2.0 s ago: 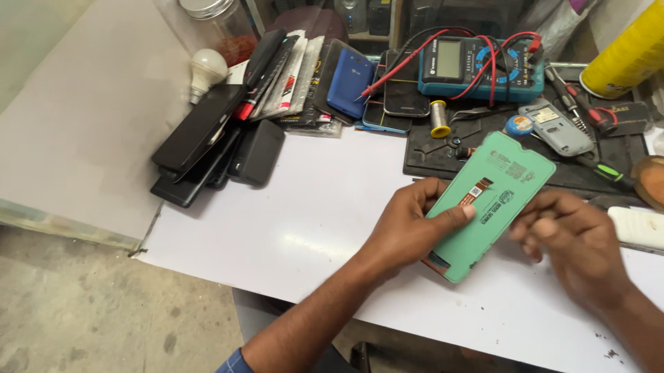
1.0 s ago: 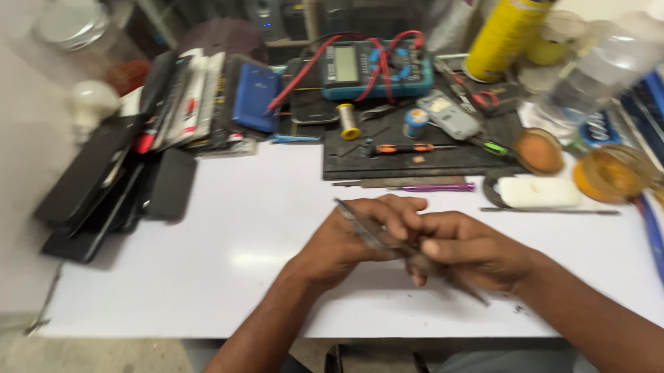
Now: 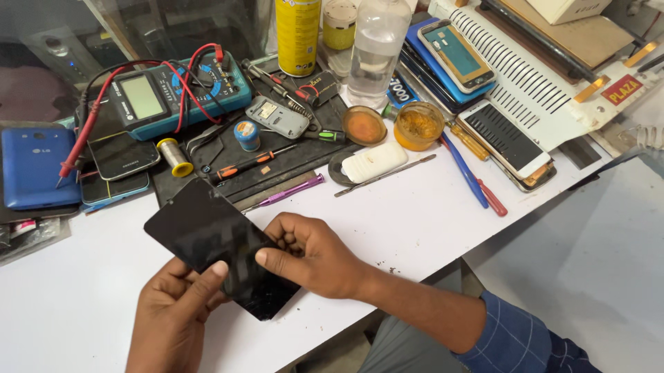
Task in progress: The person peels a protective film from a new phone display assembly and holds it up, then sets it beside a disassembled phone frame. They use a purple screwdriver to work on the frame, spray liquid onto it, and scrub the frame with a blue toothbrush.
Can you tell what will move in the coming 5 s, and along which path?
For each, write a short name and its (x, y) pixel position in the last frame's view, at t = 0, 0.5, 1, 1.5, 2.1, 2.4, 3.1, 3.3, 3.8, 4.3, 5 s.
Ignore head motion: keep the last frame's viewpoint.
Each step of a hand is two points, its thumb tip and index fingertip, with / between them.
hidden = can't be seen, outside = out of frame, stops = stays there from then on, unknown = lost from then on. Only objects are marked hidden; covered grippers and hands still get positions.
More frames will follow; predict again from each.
black phone display with green backing: (223, 249) (226, 267) (234, 271) (173, 284) (121, 305) (105, 329) (106, 332) (105, 331) (105, 330) (72, 292) (93, 287)
phone frame with teal and yellow interior: (455, 56) (455, 56) (455, 56) (451, 56) (448, 149) (353, 193) (292, 247) stops
left hand: (216, 268)/(224, 253) (234, 274)/(239, 259) (241, 277)/(231, 251) (183, 284)/(162, 249) (137, 306)/(120, 274) (114, 328)/(109, 305) (114, 329)/(110, 310) (113, 332)/(106, 307) (114, 333)/(109, 310) (69, 293)/(56, 263) (89, 287)/(61, 266)
right hand: (261, 258)/(264, 254) (284, 266)/(276, 248) (478, 174)/(476, 163) (443, 96)/(484, 75) (512, 168)/(426, 184) (383, 229)/(357, 211) (323, 284)/(329, 225) (321, 286)/(325, 225) (347, 238)/(349, 212) (358, 234)/(360, 228) (357, 238)/(366, 228)

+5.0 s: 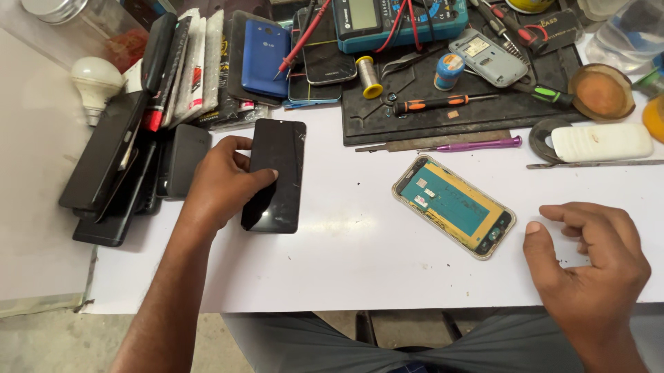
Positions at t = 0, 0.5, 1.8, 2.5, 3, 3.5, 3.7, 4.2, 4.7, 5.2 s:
phone frame with teal and yellow interior: (454, 207) (454, 207) (421, 211) stops
purple screwdriver: (472, 146) (472, 146) (555, 137) (563, 155) (536, 169) (565, 175) (599, 181) (625, 182) (598, 189) (523, 174)
left hand: (271, 175)/(255, 151) (343, 187)/(337, 149) (415, 253)/(405, 160) (446, 249)/(455, 149) (447, 249)/(453, 155) (443, 247)/(451, 152) (445, 239)/(458, 161) (449, 226)/(462, 172) (444, 229)/(464, 183) (455, 248)/(466, 165)
right hand: (534, 227)/(550, 220) (475, 248)/(523, 189) (562, 132)/(569, 126) (634, 129)/(605, 138) (558, 164)/(568, 151) (556, 185)/(580, 171) (580, 185)/(587, 180) (613, 181)/(644, 186) (598, 207)/(607, 208) (527, 181)/(533, 167)

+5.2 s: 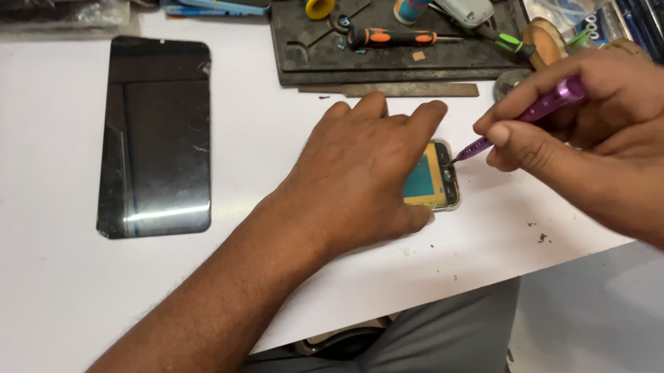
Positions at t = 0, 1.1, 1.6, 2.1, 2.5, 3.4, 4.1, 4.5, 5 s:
phone frame with teal and yellow interior: (409, 179) (409, 179) (408, 162) (416, 151) (408, 152) stops
purple screwdriver: (516, 121) (550, 171) (560, 141) (547, 124) (466, 107) (437, 107) (431, 139) (429, 147) (495, 117)
left hand: (417, 218)/(434, 116) (413, 233)/(423, 115) (408, 213)/(400, 101) (373, 205)/(368, 117) (349, 210)/(363, 120) (353, 212)/(337, 132) (352, 212)/(336, 132) (350, 208)/(338, 129) (357, 201)/(348, 123)
right hand: (511, 133)/(513, 117) (475, 181)/(475, 176) (530, 141)/(523, 140) (514, 130)/(528, 110) (434, 126)/(434, 111) (403, 128)/(408, 117) (395, 165)/(397, 154) (406, 174)/(395, 152) (491, 110)/(478, 122)

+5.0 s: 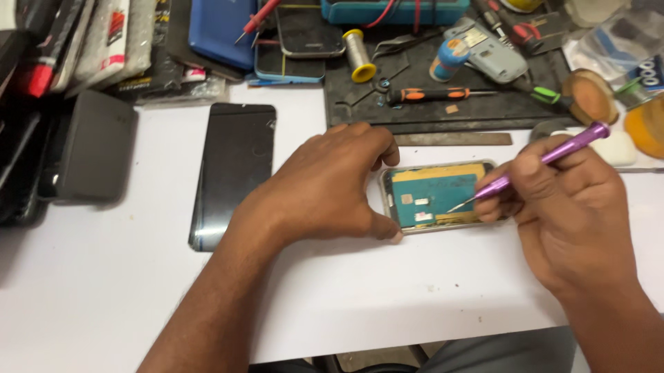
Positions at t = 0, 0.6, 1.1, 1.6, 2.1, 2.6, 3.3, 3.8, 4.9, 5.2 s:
purple screwdriver: (529, 168) (546, 191) (556, 195) (532, 207) (521, 212) (549, 212) (550, 209) (560, 216) (555, 211) (575, 203)
left hand: (392, 238)/(387, 168) (463, 240)/(452, 229) (438, 231)/(463, 229) (447, 224)/(424, 235) (442, 221)/(421, 225) (448, 199)/(428, 212) (462, 211)/(436, 217) (472, 229)/(442, 236) (468, 237)/(455, 218) (471, 221)/(460, 213)
right hand: (523, 161)/(512, 171) (547, 180)/(530, 188) (571, 179)/(547, 193) (539, 210)/(528, 192) (525, 211)/(517, 210) (566, 205)/(549, 207) (572, 200)/(547, 200) (582, 206)/(554, 213) (575, 197)/(547, 217) (595, 193)/(561, 215)

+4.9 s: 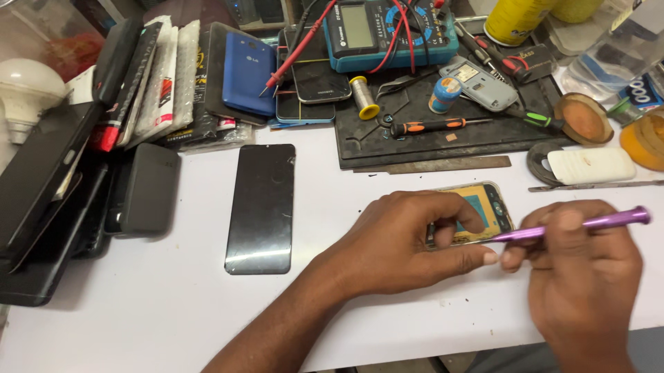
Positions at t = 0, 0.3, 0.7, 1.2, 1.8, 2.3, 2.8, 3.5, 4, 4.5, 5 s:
purple screwdriver: (558, 228) (577, 219) (577, 228) (582, 219) (552, 223) (566, 211) (566, 213) (536, 213) (540, 204) (512, 202) (457, 205)
left hand: (474, 256)/(462, 238) (475, 241)/(466, 233) (475, 240)/(462, 238) (471, 240)/(462, 231) (475, 247)/(466, 237) (472, 233)/(464, 229) (473, 237)/(467, 223) (469, 232)/(460, 226) (473, 215)/(456, 219) (405, 242)/(404, 183) (403, 265)/(393, 196)
right hand: (575, 214)/(552, 234) (593, 209)/(565, 231) (607, 214)/(575, 229) (599, 203)/(566, 223) (565, 215)/(534, 231) (604, 191)/(558, 213) (600, 194)/(552, 221) (551, 211)/(545, 213) (566, 207)/(553, 213) (505, 202)/(499, 191) (443, 217)/(439, 205)

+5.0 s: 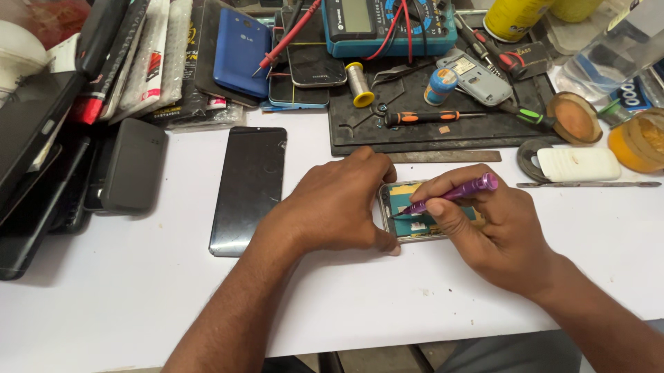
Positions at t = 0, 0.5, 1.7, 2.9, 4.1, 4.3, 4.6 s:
purple screwdriver: (446, 197) (467, 151) (495, 202) (486, 196) (506, 211) (501, 220) (496, 224)
left hand: (390, 255)/(383, 186) (391, 254)/(384, 184) (380, 255)/(385, 188) (390, 254)/(392, 179) (405, 259)/(408, 182) stops
right hand: (432, 208)/(429, 196) (437, 178)/(431, 173) (453, 236)/(453, 231) (461, 208)/(450, 195) (475, 227)/(469, 212) (467, 240)/(460, 226) (453, 249)/(449, 229)

